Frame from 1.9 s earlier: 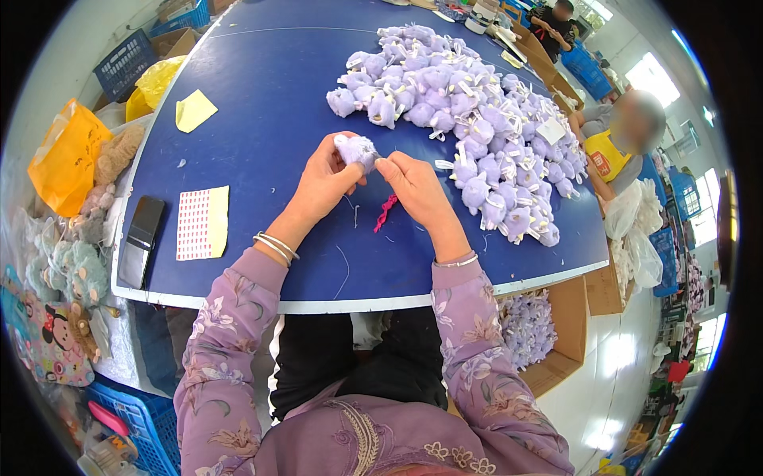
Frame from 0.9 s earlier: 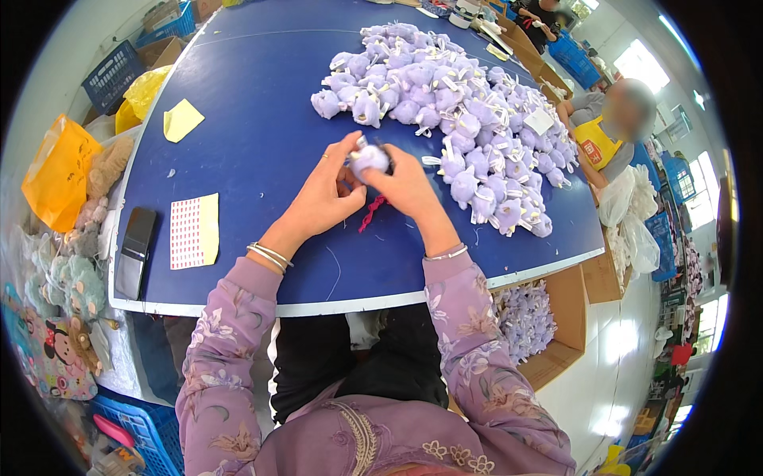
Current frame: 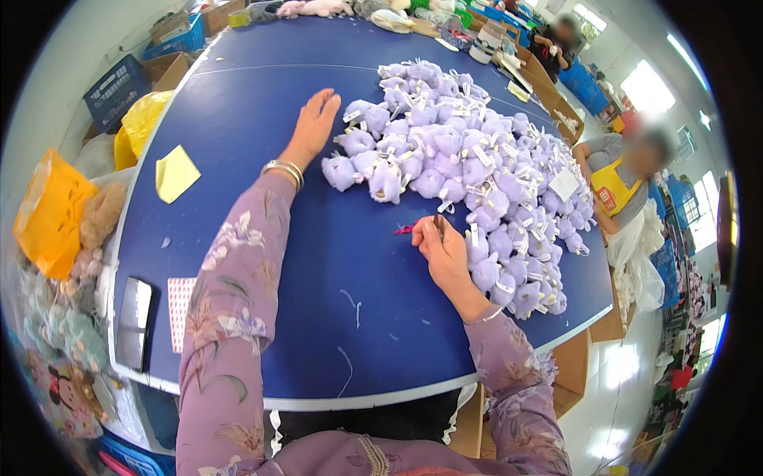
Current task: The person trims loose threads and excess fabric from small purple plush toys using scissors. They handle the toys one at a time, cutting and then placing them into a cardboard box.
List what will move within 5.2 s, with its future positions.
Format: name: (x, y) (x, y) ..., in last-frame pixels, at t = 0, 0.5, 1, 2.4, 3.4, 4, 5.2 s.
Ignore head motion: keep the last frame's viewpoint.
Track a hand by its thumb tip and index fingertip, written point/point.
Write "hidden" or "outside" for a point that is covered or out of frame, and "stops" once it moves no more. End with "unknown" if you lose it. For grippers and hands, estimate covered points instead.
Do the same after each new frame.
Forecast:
small scissors with pink cord: (439, 227) (423, 243) (446, 219) hidden (453, 348) (410, 254) (405, 287)
bunch of purple plush toys: (384, 145) (404, 168) (399, 233) (402, 208) stops
small purple plush toy: hidden hidden (412, 315) (412, 315) (422, 322) (357, 249) (349, 229)
left hand: (335, 99)/(329, 91) (411, 89)/(423, 86) (383, 147)/(389, 150) (299, 215)/(312, 204) (373, 313)/(379, 279) (378, 283)/(371, 237) (378, 272)/(372, 253)
right hand: (425, 218)/(416, 232) (411, 237)/(407, 248) (437, 215)/(424, 228) unknown

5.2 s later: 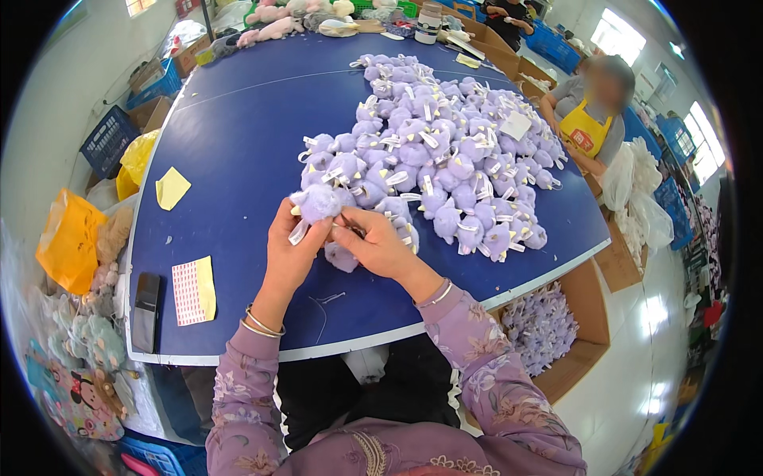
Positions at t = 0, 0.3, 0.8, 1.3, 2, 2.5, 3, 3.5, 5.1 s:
small scissors with pink cord: (354, 227) (358, 222) (354, 221) (348, 225) (359, 220) (365, 207) (374, 202) (388, 188) (443, 172)
small purple plush toy: (320, 205) (319, 215) (316, 217) (316, 219) (327, 219) (335, 220) (333, 216) (340, 209) hidden
left hand: (328, 217)/(322, 204) (328, 228)/(321, 216) (326, 223)/(319, 215) (318, 219)/(310, 232) (334, 233)/(322, 213) (333, 232)/(327, 201) (316, 215)/(311, 215) (313, 206)/(320, 208) (354, 262)/(353, 233)
right hand: (334, 232)/(333, 235) (342, 230)/(342, 240) (338, 228)/(340, 242) (331, 231)/(335, 238) (341, 227)/(345, 241) (341, 215)/(342, 205) (348, 210)/(347, 205) (365, 195)/(360, 197) (431, 166)/(411, 166)

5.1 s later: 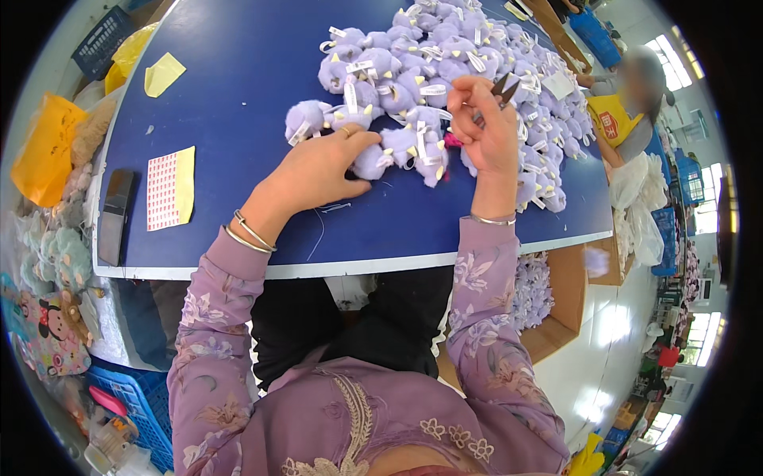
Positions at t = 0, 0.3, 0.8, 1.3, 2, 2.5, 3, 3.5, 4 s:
small scissors with pink cord: (497, 98) (430, 110) (416, 121) (437, 106) (415, 116) (409, 109) (419, 102) (415, 106) (508, 100)
small purple plush toy: (371, 159) (370, 126) (360, 120) (357, 117) (374, 104) (375, 113) (375, 113) (361, 122) hidden
left hand: (370, 171)/(375, 137) (381, 147)/(369, 125) (370, 137)/(359, 110) (360, 134)/(354, 100) (357, 117)/(349, 78) (361, 112)/(370, 116) (361, 110)/(362, 115) (369, 137)/(358, 103) (331, 120)/(324, 91)
right hand: (487, 88)/(463, 81) (403, 109)/(397, 111) (379, 128)/(380, 111) (404, 106)/(401, 111) (380, 130)/(386, 93) (385, 118)/(385, 99) (395, 111)/(384, 95) (385, 110)/(384, 114) (494, 88)/(475, 93)

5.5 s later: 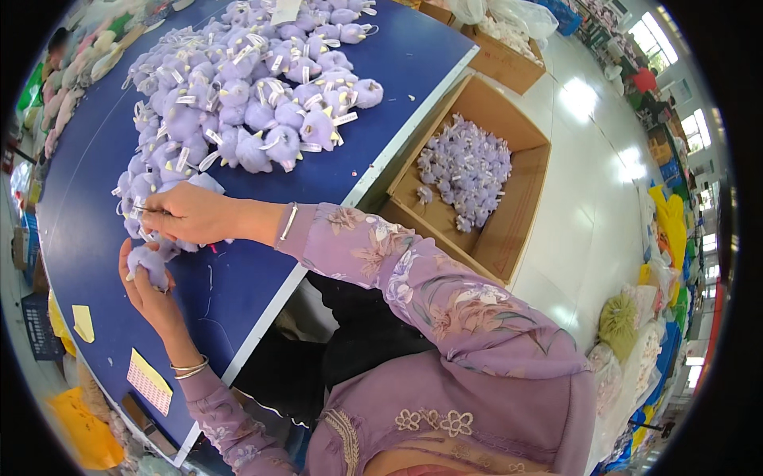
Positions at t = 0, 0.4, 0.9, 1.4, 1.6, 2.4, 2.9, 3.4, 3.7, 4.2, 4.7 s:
small scissors with pink cord: (153, 211) (160, 220) (174, 217) (288, 95) (232, 186) (198, 179) (197, 185) (201, 207) (200, 197) (202, 208) (193, 196)
small purple plush toy: (148, 265) (157, 251) (157, 243) hidden hidden hidden hidden hidden hidden hidden hidden
small purple plush toy: hidden hidden (163, 287) (163, 287) (196, 239) (171, 249) (162, 254) (161, 258) (165, 255) (166, 252) (175, 249)
left hand: (137, 265)/(129, 241) (152, 263)/(134, 233) (153, 254)/(145, 216) (139, 253)/(150, 228) (178, 239)/(185, 225) (195, 243)/(178, 211) (191, 239)/(169, 214) (192, 238)/(172, 216) (194, 239)/(177, 218) (191, 240)/(175, 223) (190, 246)/(175, 227)
right hand: (147, 220)/(155, 231) (150, 229)/(157, 227) (167, 243)/(159, 223) (306, 78)/(231, 74) (226, 213)/(214, 183) (188, 193)/(190, 198) (188, 206)/(188, 206) (188, 229)/(183, 223) (187, 217)/(195, 218) (186, 229)/(188, 223) (186, 225)/(193, 227)

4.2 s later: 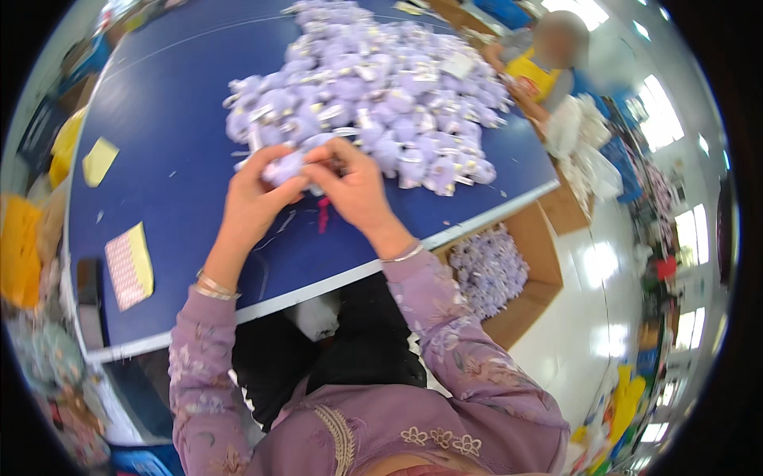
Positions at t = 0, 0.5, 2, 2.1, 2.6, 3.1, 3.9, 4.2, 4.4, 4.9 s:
small scissors with pink cord: (336, 163) (336, 148) (354, 149) (343, 160) (409, 140) (291, 172) (301, 159) (295, 165) (300, 161) (296, 156)
small purple plush toy: (287, 170) (296, 175) (290, 169) (290, 168) (362, 137) hidden hidden hidden hidden hidden
small purple plush toy: hidden hidden hidden hidden (298, 173) (284, 173) (274, 172) (271, 175) (278, 170) (273, 165)
left hand: (301, 179)/(292, 155) (296, 183)/(290, 157) (303, 180)/(294, 149) (300, 183)/(291, 143) (282, 172)/(260, 121) (280, 187)/(278, 151) (261, 176)/(261, 156) (258, 176)/(257, 152) (264, 171)/(258, 145) (263, 168)/(263, 150)
right hand: (308, 168)/(312, 164) (313, 165)/(313, 170) (355, 134)/(337, 153) (338, 142)/(327, 155) (407, 144)/(389, 137) (289, 182)/(286, 164) (288, 169)/(293, 157) (288, 175)/(287, 163) (293, 168)/(291, 160) (289, 165)/(287, 154)

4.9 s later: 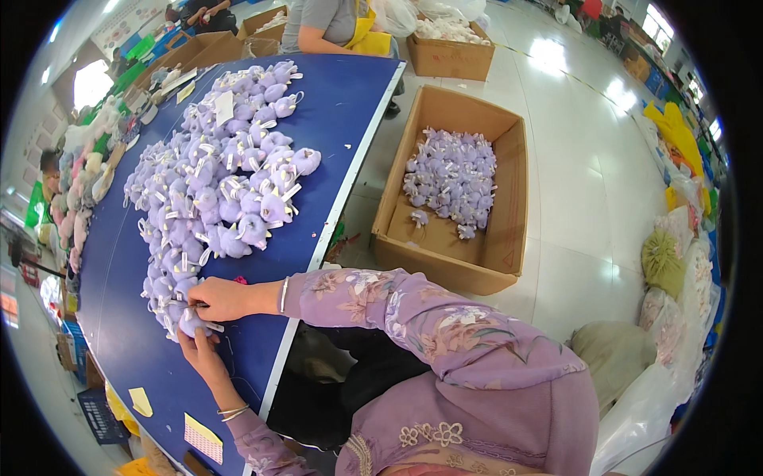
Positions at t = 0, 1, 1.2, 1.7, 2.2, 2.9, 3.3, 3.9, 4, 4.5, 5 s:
small scissors with pink cord: (199, 303) (207, 294) (203, 284) (207, 265) (207, 275) (199, 288) (199, 310) (200, 298) (201, 301) (195, 297) (198, 253)
small purple plush toy: (194, 322) (187, 323) (192, 320) (200, 315) (197, 315) (187, 325) (198, 323) (200, 323) (202, 325) (203, 330) (194, 338)
left hand: (196, 327)/(188, 314) (191, 330)/(179, 310) (194, 325)/(184, 307) (198, 316)/(198, 301) (195, 314)/(196, 304) (181, 331)/(179, 321) (194, 325)/(188, 315) (197, 331)/(185, 316) (199, 332)/(187, 315) (210, 327)/(199, 312) (198, 336)/(184, 322)
right hand: (200, 313)/(195, 307) (198, 305)/(197, 301) (201, 297)/(205, 300) (201, 285)/(204, 280) (202, 297)/(206, 297) (191, 299)/(200, 300) (199, 322)/(201, 314) (198, 313)/(202, 306) (200, 316)/(205, 309) (198, 313)/(205, 308) (188, 280)/(198, 281)

